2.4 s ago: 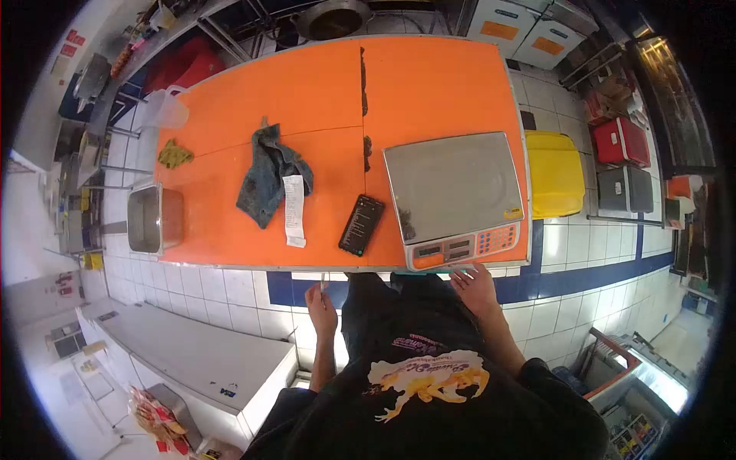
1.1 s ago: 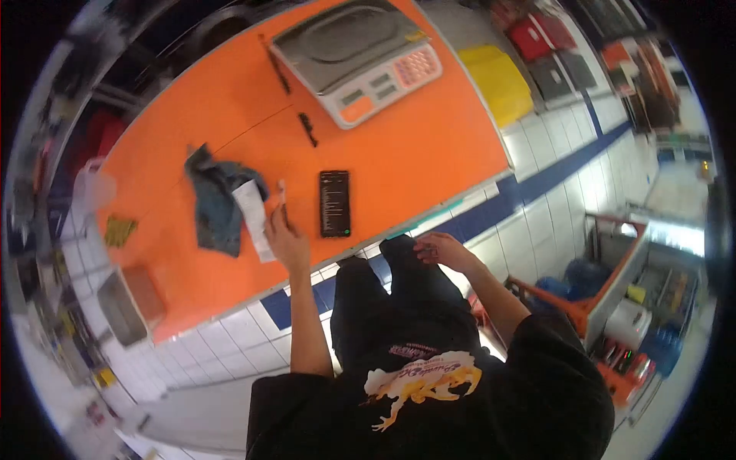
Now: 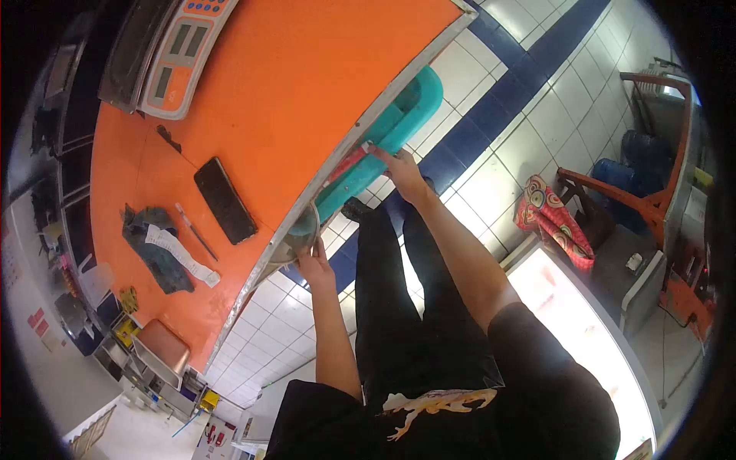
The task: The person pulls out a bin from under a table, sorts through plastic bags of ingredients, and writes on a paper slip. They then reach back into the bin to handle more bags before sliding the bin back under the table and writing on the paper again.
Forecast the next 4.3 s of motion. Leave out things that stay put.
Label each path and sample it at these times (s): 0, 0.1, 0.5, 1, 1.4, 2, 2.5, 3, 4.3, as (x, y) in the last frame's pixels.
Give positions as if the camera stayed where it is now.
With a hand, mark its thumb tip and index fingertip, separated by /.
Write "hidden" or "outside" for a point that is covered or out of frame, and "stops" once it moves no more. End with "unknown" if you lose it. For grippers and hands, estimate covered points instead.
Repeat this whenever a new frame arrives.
teal plastic bin lid: (385, 138) (381, 145) (371, 199) (349, 260) (339, 286) (335, 252) (325, 227) (316, 224) (287, 270)
red-handled metal strainer: (299, 230) (297, 239) (305, 297) (299, 295) (284, 304) (267, 299) (270, 291) (265, 296) (260, 318)
clear round plastic dish: hidden hidden (396, 147) (372, 208) (330, 238) (290, 225) (268, 232) (260, 244) (261, 257)
left hand: (303, 243)/(296, 240) (303, 258)/(297, 251) (320, 318)/(318, 311) (307, 322)/(301, 312) (282, 323)/(278, 314) (252, 331)/(246, 317) (254, 316)/(256, 301) (252, 319)/(255, 306) (263, 333)/(260, 324)
right hand: (374, 148)/(373, 145) (382, 153)/(380, 150) (424, 212)/(419, 198) (396, 276)/(392, 257) (366, 299)/(361, 281) (352, 282)/(346, 268) (342, 274)/(336, 266) (344, 280)/(336, 266) (310, 294)/(304, 277)

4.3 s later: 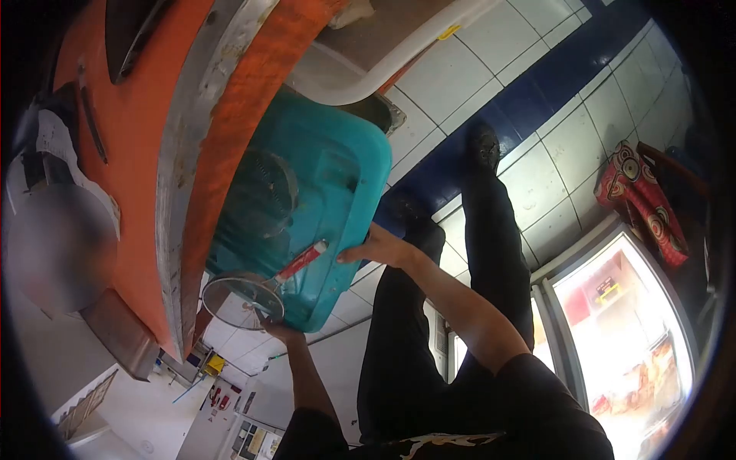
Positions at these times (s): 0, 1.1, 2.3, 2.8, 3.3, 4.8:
teal plastic bin lid: (297, 209) (337, 222) stops
red-handled metal strainer: (250, 297) (271, 226) stops
white plastic storage bin: (385, 40) (385, 40) (480, 5) outside stops
bag of beige powder: outside outside outside outside outside (416, 0)
left hand: (259, 316)/(258, 300) (273, 256)/(274, 262) (426, 146)/(410, 142) (541, 13)/outside (533, 21)/outside (376, 0)/outside
right hand: (340, 261)/(330, 230) (453, 114)/(436, 113) (546, 55)/(540, 72) (556, 178)/(557, 159) (569, 240)/(573, 217) (575, 202)/(575, 197)

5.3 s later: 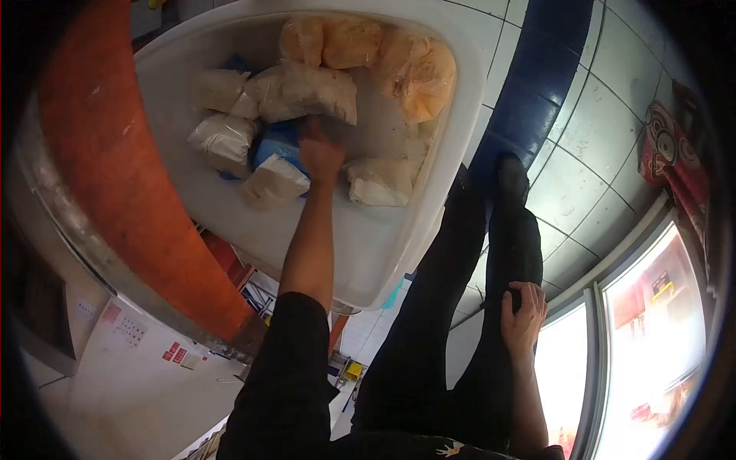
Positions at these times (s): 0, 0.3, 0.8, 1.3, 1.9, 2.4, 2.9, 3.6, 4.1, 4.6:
clear ballpoint pen: (222, 338) (222, 338) (222, 338) (222, 338) (208, 332) (247, 364) (259, 362) (259, 359) (261, 369) (235, 389)
bag of beige powder: (320, 93) (322, 94) (361, 149) hidden hidden hidden hidden hidden hidden hidden
left hand: (343, 133)/(315, 117) (325, 79)/(277, 75) (345, 182)/(330, 179) (334, 401)/(313, 387) (236, 361)/(227, 358) (251, 366)/(225, 358) (250, 362)/(222, 356) (247, 364)/(216, 353) (253, 365)/(235, 358) (259, 376)/(234, 362)
right hand: (510, 295)/(516, 286) (514, 293)/(520, 283) (518, 299)/(521, 296) (445, 388)/(455, 387) (225, 353)/(212, 348) (244, 377)/(242, 372) (257, 375)/(249, 369) (265, 373)/(257, 370) (263, 382)/(256, 380) (235, 393)/(236, 389)

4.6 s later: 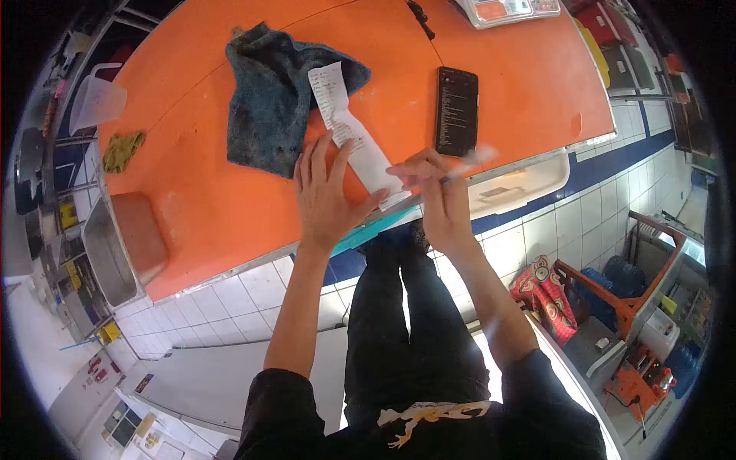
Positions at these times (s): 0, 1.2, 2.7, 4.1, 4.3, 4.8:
clear ballpoint pen: (454, 171) (412, 171) (413, 166) stops
left hand: (388, 192)/(352, 144) (353, 159)/(348, 139) stops
right hand: (410, 174)/(401, 173) (374, 151)/(388, 163) (369, 150)/(383, 160) (373, 149)/(386, 160) stops

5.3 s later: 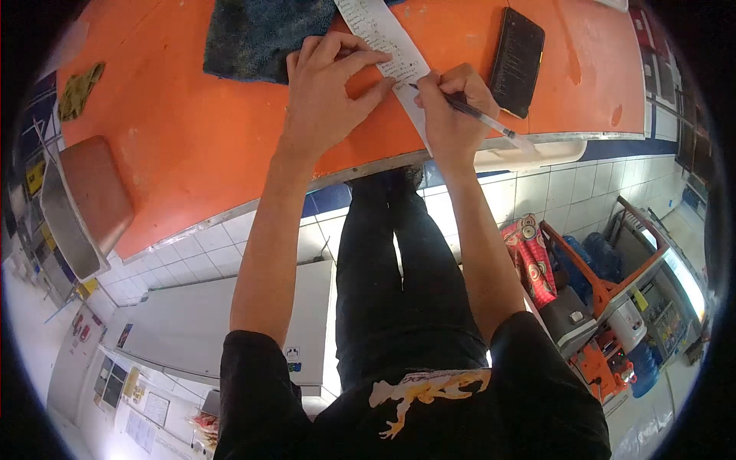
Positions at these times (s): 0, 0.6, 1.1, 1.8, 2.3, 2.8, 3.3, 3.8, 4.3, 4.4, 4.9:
white paper slip: (396, 55) (397, 56) (388, 34) (375, 8) (436, 42) (395, 28) (402, 66) (401, 67) (406, 70) stops
left hand: (386, 87)/(385, 62) (386, 86)/(385, 62) (383, 82)/(386, 55) (386, 56)/(366, 36) (421, 118)/(424, 87) (396, 75)/(394, 35) (395, 75)/(375, 34) stops
right hand: (426, 77)/(442, 94) (427, 77)/(440, 94) (428, 84)/(446, 91) (430, 84)/(426, 65) (413, 96)/(402, 69) (440, 89)/(455, 90) (431, 78)/(445, 97) (428, 80)/(440, 96) (429, 80)/(442, 94) (431, 81)/(442, 96) (434, 77)/(446, 94)

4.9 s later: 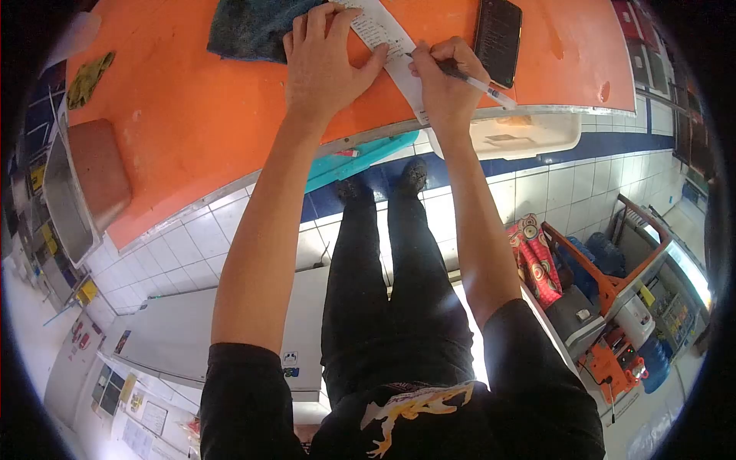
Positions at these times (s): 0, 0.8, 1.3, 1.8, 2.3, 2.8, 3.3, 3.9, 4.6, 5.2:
right hand: (417, 47)/(430, 62) (422, 46)/(433, 62) (412, 49)/(423, 63) (400, 58)/(409, 66) (411, 52)/(421, 63) (404, 61)/(414, 71) (400, 62)/(413, 71) (403, 61)/(413, 69) (409, 58)/(418, 66) (412, 56)/(424, 69)

